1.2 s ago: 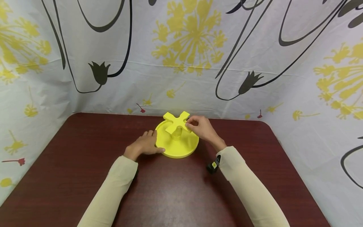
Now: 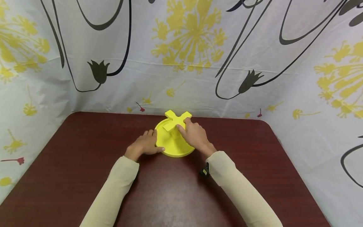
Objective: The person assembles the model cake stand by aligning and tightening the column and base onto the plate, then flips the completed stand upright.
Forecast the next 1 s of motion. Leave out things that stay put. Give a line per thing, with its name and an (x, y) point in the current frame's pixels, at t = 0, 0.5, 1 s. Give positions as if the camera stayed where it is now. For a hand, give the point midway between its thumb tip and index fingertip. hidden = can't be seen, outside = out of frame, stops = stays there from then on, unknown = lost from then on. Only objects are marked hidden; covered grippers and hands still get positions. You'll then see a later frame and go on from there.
right hand: (184, 124) (183, 125) (194, 138)

